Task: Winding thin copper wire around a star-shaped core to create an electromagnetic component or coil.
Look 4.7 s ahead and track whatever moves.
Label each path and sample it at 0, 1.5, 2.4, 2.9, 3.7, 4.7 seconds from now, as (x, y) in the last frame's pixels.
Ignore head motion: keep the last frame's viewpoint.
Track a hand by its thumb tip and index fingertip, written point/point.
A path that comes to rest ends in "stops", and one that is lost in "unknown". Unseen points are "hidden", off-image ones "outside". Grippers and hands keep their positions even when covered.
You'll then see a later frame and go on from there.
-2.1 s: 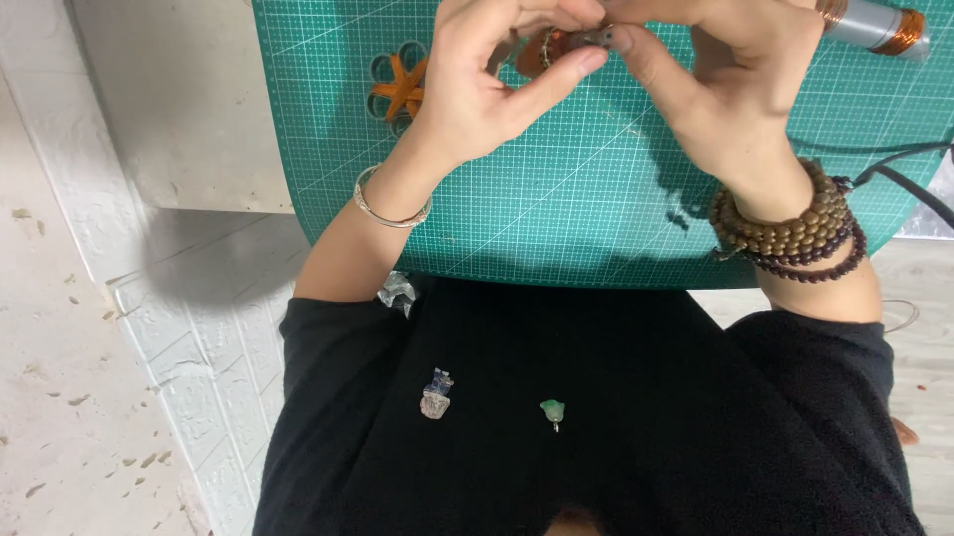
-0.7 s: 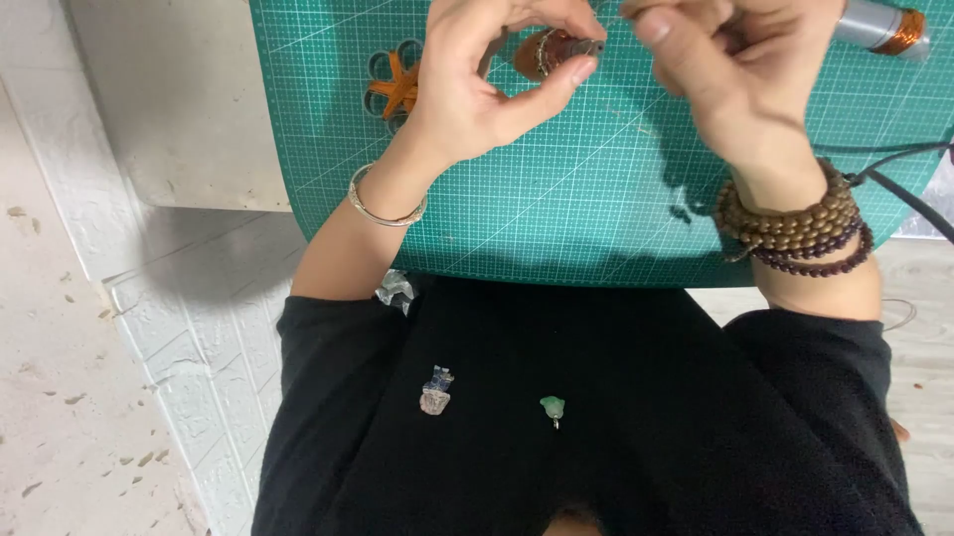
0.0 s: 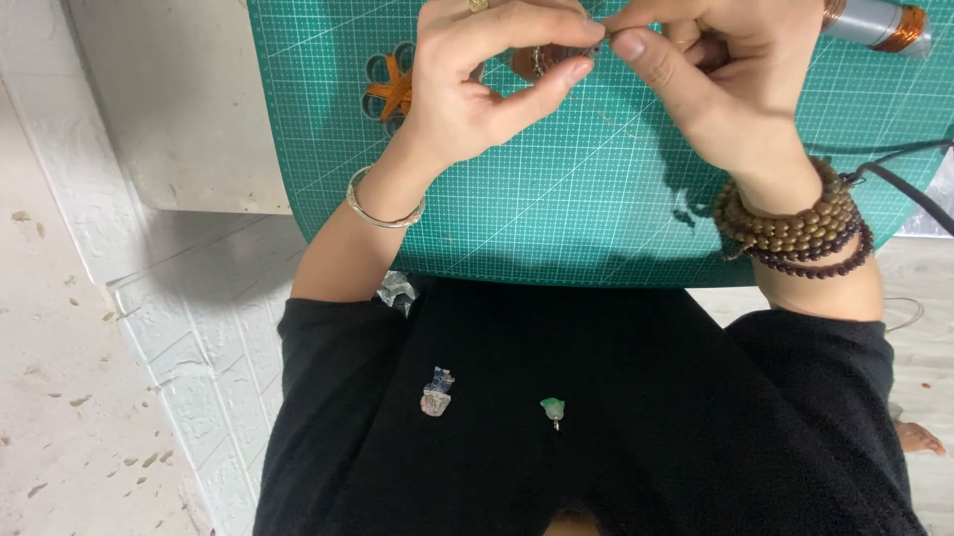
copper-wound cylinder with narrow tip: (549, 58) outside outside stops
thin copper wire strand: (608, 34) outside (604, 11) (592, 28) (596, 44) (588, 57)
left hand: (593, 57)/(596, 37) (600, 14)/outside (582, 7)/(582, 15) (581, 21)/(577, 19) (579, 33)/(575, 47) (580, 38)/(570, 54)
right hand: (619, 29)/(617, 31) outside (624, 11)/(623, 21) (597, 37)/(606, 37) (610, 33)/(615, 39) (597, 49)/(607, 51)

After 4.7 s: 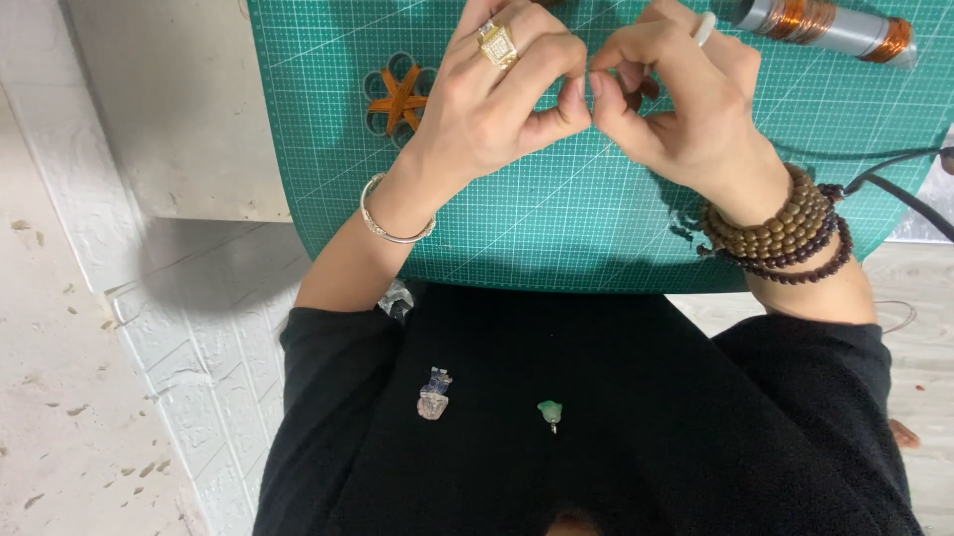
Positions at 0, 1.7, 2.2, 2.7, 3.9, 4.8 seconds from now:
thin copper wire strand: (587, 76) (597, 68) (619, 34) (615, 23) (625, 18) (539, 102)
left hand: (580, 59)/(570, 74) (567, 43)/(572, 61) unknown
right hand: (595, 67)/(605, 69) (614, 61)/(612, 71) (626, 35)/(630, 31) (631, 24)/(621, 23) (644, 4)/(654, 46) (553, 103)/(551, 106)

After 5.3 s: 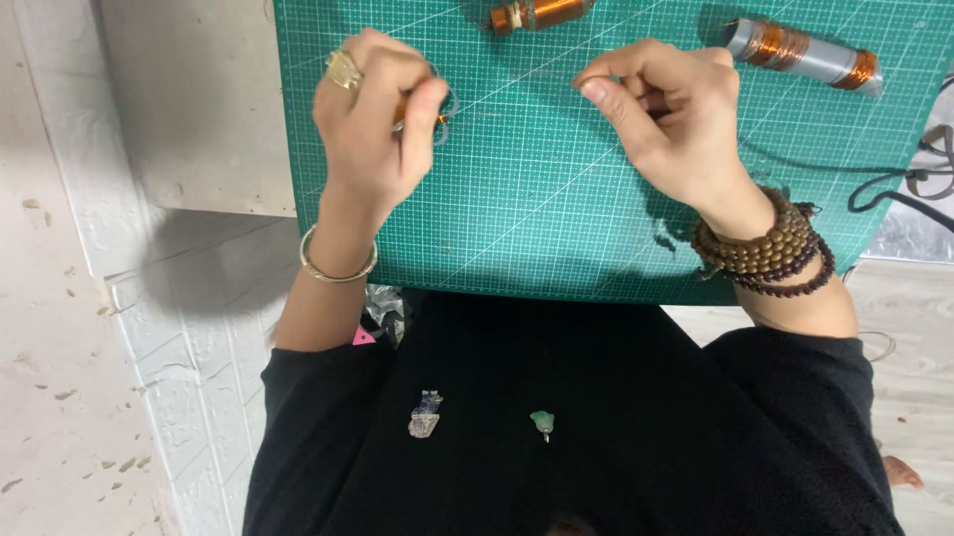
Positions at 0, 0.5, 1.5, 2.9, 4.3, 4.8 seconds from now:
copper-wound cylinder with narrow tip: (549, 10) (549, 10) (549, 10) outside (593, 56) (599, 58)
thin copper wire strand: (514, 103) (552, 96) (512, 119) hidden (640, 41) (634, 40)
left hand: (423, 65)/(423, 100) (526, 92)/(527, 92) (415, 99)/(428, 112) (557, 18)/outside (623, 60)/(637, 9) (645, 52)/outside
right hand: (584, 84)/(584, 83) (576, 105)/(573, 106) (566, 119)/(570, 133) outside/(754, 24) (631, 47)/(645, 43) (630, 57)/(655, 60)

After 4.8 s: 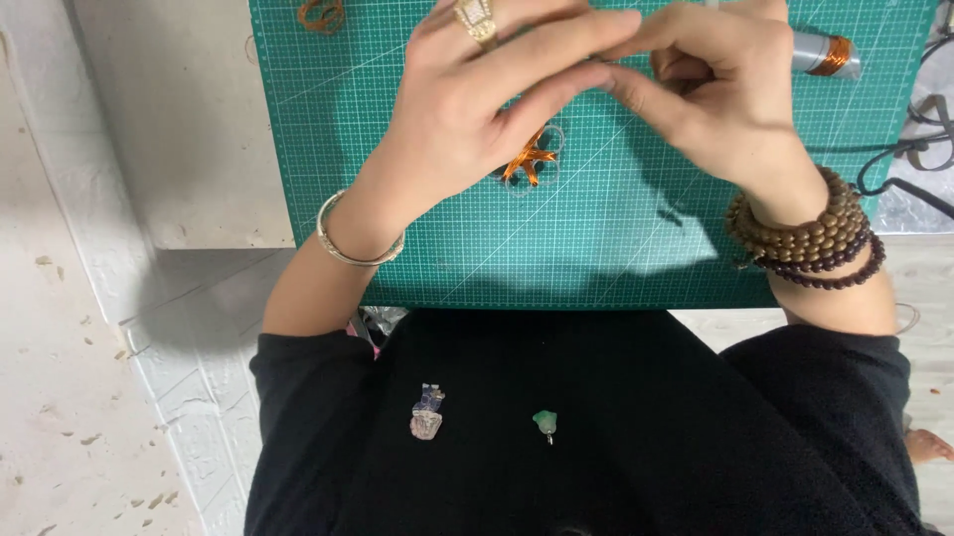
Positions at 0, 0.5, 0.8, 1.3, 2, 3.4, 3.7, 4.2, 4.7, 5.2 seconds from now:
copper-wound cylinder with narrow tip: (563, 74) (569, 75) (561, 75) (558, 73) (554, 70) (543, 109) (548, 102) (554, 80) (545, 84) (544, 86)
thin copper wire strand: (599, 50) (590, 52) (586, 56) (625, 69) hidden (599, 98) (604, 98) hidden hidden hidden
left hand: (606, 66)/(618, 16) (570, 59)/(579, 38) (567, 64)/(572, 54) (552, 80)/(566, 62) (569, 72)/(564, 60) (567, 106)/(552, 96) (560, 104)/(549, 94) (549, 80)/(545, 84) (536, 96)/(534, 87) (526, 91)/(543, 57)
right hand: (598, 67)/(623, 66) (581, 64)/(599, 53) (576, 70)/(593, 58) (574, 70)/(580, 61) (576, 70)/(568, 53) (572, 99)/(569, 97) (567, 109)/(571, 96) (569, 95)/(575, 85) (552, 94)/(567, 96) (559, 89)/(570, 91)

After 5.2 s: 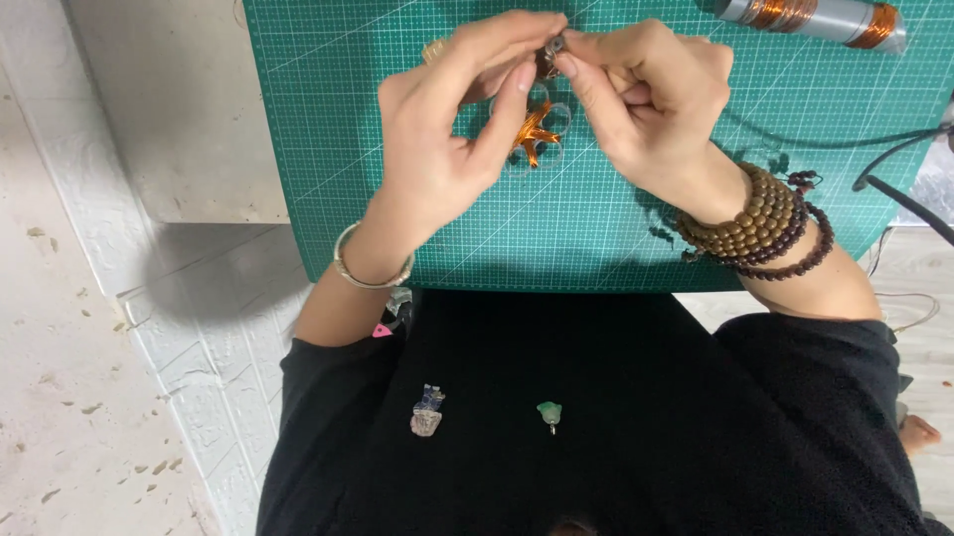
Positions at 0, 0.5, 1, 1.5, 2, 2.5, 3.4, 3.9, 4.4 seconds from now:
copper-wound cylinder with narrow tip: (549, 58) (544, 67) (539, 77) (534, 88) (539, 95) (540, 92) (548, 66) stops
thin copper wire strand: hidden (582, 81) (588, 79) (600, 85) (587, 71) (566, 81) (596, 56) (656, 50) hidden
left hand: (529, 63)/(548, 24) (548, 69)/(550, 54) (549, 67)/(555, 58) (552, 67)/(569, 52) (570, 112)/(568, 63) (574, 111)/(558, 76) (559, 71)/(554, 55) (558, 56)/(560, 44) (568, 66)/(560, 46)
right hand: (567, 61)/(580, 64) (561, 75)/(567, 77) (557, 69)/(574, 70) (563, 80)/(563, 69) (569, 78)/(581, 79) (573, 77)/(581, 80) (615, 47)/(622, 53) (715, 40)/(719, 50) (652, 65)/outside

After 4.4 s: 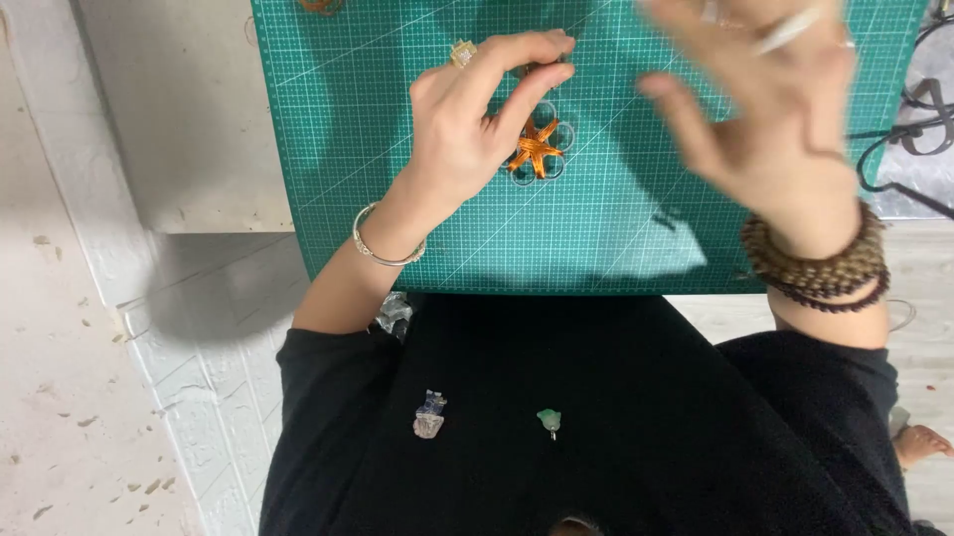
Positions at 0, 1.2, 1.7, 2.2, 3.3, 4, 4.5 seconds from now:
thin copper wire strand: hidden (580, 66) (597, 72) (615, 78) (615, 66) (608, 56) (603, 59)
left hand: (563, 70)/(556, 51) (536, 60)/(537, 61) (540, 62)/(534, 65) (545, 64)/(556, 54) (561, 49)/(567, 37) (561, 38)/(567, 17) (573, 50)/(582, 27)
right hand: (637, 68)/(656, 6) (551, 74)/(556, 52) (563, 66)/(570, 56) (575, 61)/(585, 66) (568, 56)/(574, 57) (592, 61)/(577, 45) (588, 62)/(576, 52)

